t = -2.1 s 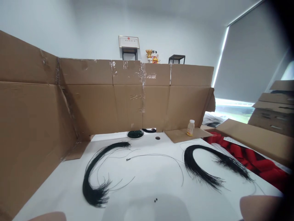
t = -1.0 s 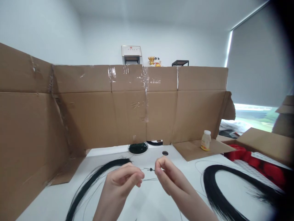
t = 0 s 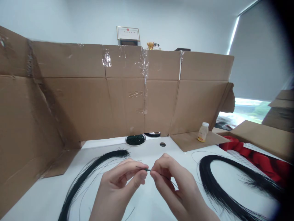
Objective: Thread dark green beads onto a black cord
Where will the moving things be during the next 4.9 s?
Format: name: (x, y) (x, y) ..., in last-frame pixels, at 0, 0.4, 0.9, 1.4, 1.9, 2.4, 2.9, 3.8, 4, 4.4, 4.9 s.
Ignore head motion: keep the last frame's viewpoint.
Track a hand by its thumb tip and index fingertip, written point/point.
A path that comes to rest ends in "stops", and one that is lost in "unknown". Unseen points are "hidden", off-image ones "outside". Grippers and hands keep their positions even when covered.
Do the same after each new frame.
black cord: (168, 179) (163, 178) (169, 186) (172, 184) (170, 186) (184, 192) (189, 213) (193, 217) stops
dark green bead: (147, 170) (146, 173) (147, 171) (149, 171) (145, 173) (142, 175) (145, 191) (150, 187) (151, 190) (151, 194) (150, 194)
left hand: (146, 171)/(147, 173) (144, 168)/(145, 170) (148, 171)/(147, 173) (147, 168)/(145, 175) (154, 179)/(151, 180) (139, 177)/(142, 173) (151, 193)/(142, 189) (152, 188)/(152, 180) (154, 191)/(151, 182) (154, 194)/(155, 187) (154, 195)/(154, 187)
right hand: (156, 173)/(155, 180) (151, 176)/(150, 186) (154, 176)/(150, 186) (151, 172)/(150, 177) (156, 179)/(160, 185) (166, 184)/(164, 187) (165, 199)/(173, 212) (172, 201)/(180, 217) (171, 204)/(179, 219) (170, 204)/(179, 218) (171, 209)/(179, 220)

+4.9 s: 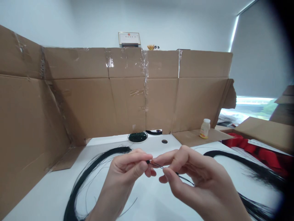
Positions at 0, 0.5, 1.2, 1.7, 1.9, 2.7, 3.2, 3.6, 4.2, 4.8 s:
black cord: (183, 177) (183, 178) (178, 176) (187, 191) (184, 191) (213, 211) (256, 217) (234, 190) (214, 179) (186, 192)
dark green bead: (148, 162) (151, 163) (153, 163) (155, 161) (156, 163) hidden hidden hidden hidden hidden
dark green bead: hidden hidden hidden hidden hidden outside outside (171, 209) (166, 162) (142, 150)
dark green bead: hidden hidden hidden hidden hidden outside outside hidden hidden (142, 153)
left hand: (150, 161)/(151, 159) (151, 163)/(155, 158) (156, 144)/(159, 144) (154, 161)/(154, 162) (152, 165)/(154, 165) (160, 168)/(156, 154) outside outside (172, 158)/(164, 162) (141, 148)/(144, 151)
right hand: (165, 172)/(172, 182) (163, 172)/(172, 182) (160, 170)/(164, 175) (160, 167)/(162, 169) (160, 167)/(161, 170) (176, 160)/(173, 162) (205, 154)/(204, 150) (202, 131)/(197, 137) (191, 130)/(189, 136) (159, 158)/(163, 164)

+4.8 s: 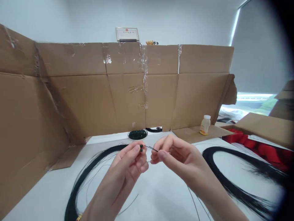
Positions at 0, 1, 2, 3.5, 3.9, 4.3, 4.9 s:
black cord: (189, 190) (151, 154) (148, 156) (148, 155) (147, 156) (150, 152) (155, 149)
left hand: (140, 144)/(144, 147) (137, 140)/(143, 143) (141, 144)/(143, 143) (140, 143)/(144, 143) (140, 143)/(144, 143) (135, 133)/(145, 135) (142, 146)/(144, 145)
right hand: (159, 154)/(163, 161) (154, 157)/(162, 168) (150, 160)/(162, 171) (150, 159)/(162, 171) (149, 161)/(162, 171) (153, 155)/(164, 167) (158, 153)/(166, 165)

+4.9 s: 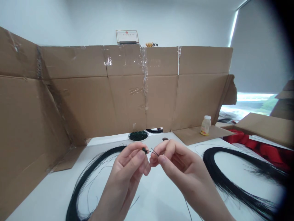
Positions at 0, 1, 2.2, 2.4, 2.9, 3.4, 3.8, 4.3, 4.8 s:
black cord: (156, 153) (156, 159) (154, 158) (153, 160) (152, 159) (150, 160) stops
dark green bead: (144, 149) (148, 153) (157, 162) (157, 163) (156, 162) (154, 164) stops
left hand: (143, 151)/(145, 149) (143, 138)/(151, 139) (142, 149)/(147, 153) (141, 146)/(147, 150) (142, 148)/(145, 151) (142, 146)/(145, 149) (143, 151)/(147, 151) (143, 151)/(148, 151) (145, 149)/(143, 138)
right hand: (159, 157)/(167, 169) (158, 161)/(166, 172) (159, 164)/(169, 172) (157, 164)/(170, 174) (156, 168)/(169, 177) (155, 170)/(169, 179) (156, 168)/(168, 177) (155, 172)/(166, 176) (154, 171)/(164, 177)

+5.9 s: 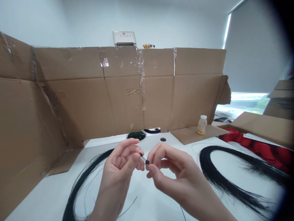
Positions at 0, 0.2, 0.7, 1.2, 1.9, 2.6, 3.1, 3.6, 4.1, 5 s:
black cord: (144, 159) (145, 159) (145, 159) (182, 190) (180, 185) (248, 146) (249, 146) (210, 113) (199, 173) (206, 190)
dark green bead: (141, 155) (142, 154) (143, 156) (148, 157) hidden hidden hidden hidden hidden hidden
left hand: (142, 149)/(139, 142) (144, 150)/(137, 142) (144, 146)/(140, 142) (149, 154)/(147, 158) (149, 152)/(148, 155) (139, 137)/(138, 137) (140, 136)/(139, 137) (155, 151)/(152, 155) (156, 219)/outside outside
right hand: (149, 167)/(153, 172) (149, 168)/(153, 173) (149, 167)/(152, 172) (149, 165)/(152, 161) (153, 154)/(152, 157) (228, 113)/(226, 113) (231, 115)/(228, 113) (213, 115)/(207, 118) (181, 121)/(181, 124) (182, 123)/(183, 124)

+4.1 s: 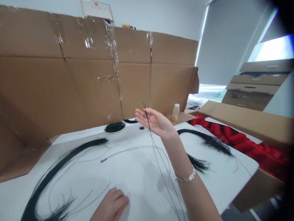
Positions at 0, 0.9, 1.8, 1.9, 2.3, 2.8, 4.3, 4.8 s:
black cord: (156, 155) (162, 168) (157, 173) (152, 173) (106, 148) (104, 152) stops
dark green bead: hidden (126, 206) (120, 177) (118, 161) (100, 149) (95, 151) stops
left hand: (123, 199)/(126, 204) (123, 208)/(130, 204) (120, 178)/(119, 178) (116, 161)/(115, 160) (97, 149)/(100, 148) (92, 153)/(93, 152) (96, 151)/(94, 151) (99, 149)/(100, 150)
right hand: (146, 110)/(146, 112) (148, 112)/(150, 112) (131, 120)/(136, 125) (119, 131)/(127, 135) (106, 153)/(120, 154) (103, 158)/(118, 157) (102, 156)/(117, 157) (102, 155)/(115, 156)

